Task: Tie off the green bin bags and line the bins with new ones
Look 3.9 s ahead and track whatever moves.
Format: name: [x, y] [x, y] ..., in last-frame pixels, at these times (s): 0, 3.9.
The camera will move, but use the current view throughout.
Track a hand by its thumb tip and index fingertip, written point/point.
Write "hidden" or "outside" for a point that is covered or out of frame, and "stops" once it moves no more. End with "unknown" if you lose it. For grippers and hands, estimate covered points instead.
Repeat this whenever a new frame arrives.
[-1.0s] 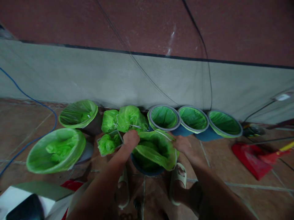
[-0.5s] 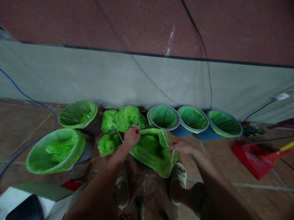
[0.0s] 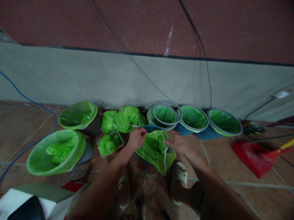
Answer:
left hand: [144, 135]/[147, 136] [140, 143]/[137, 133]
right hand: [164, 142]/[166, 133] [179, 138]/[177, 139]

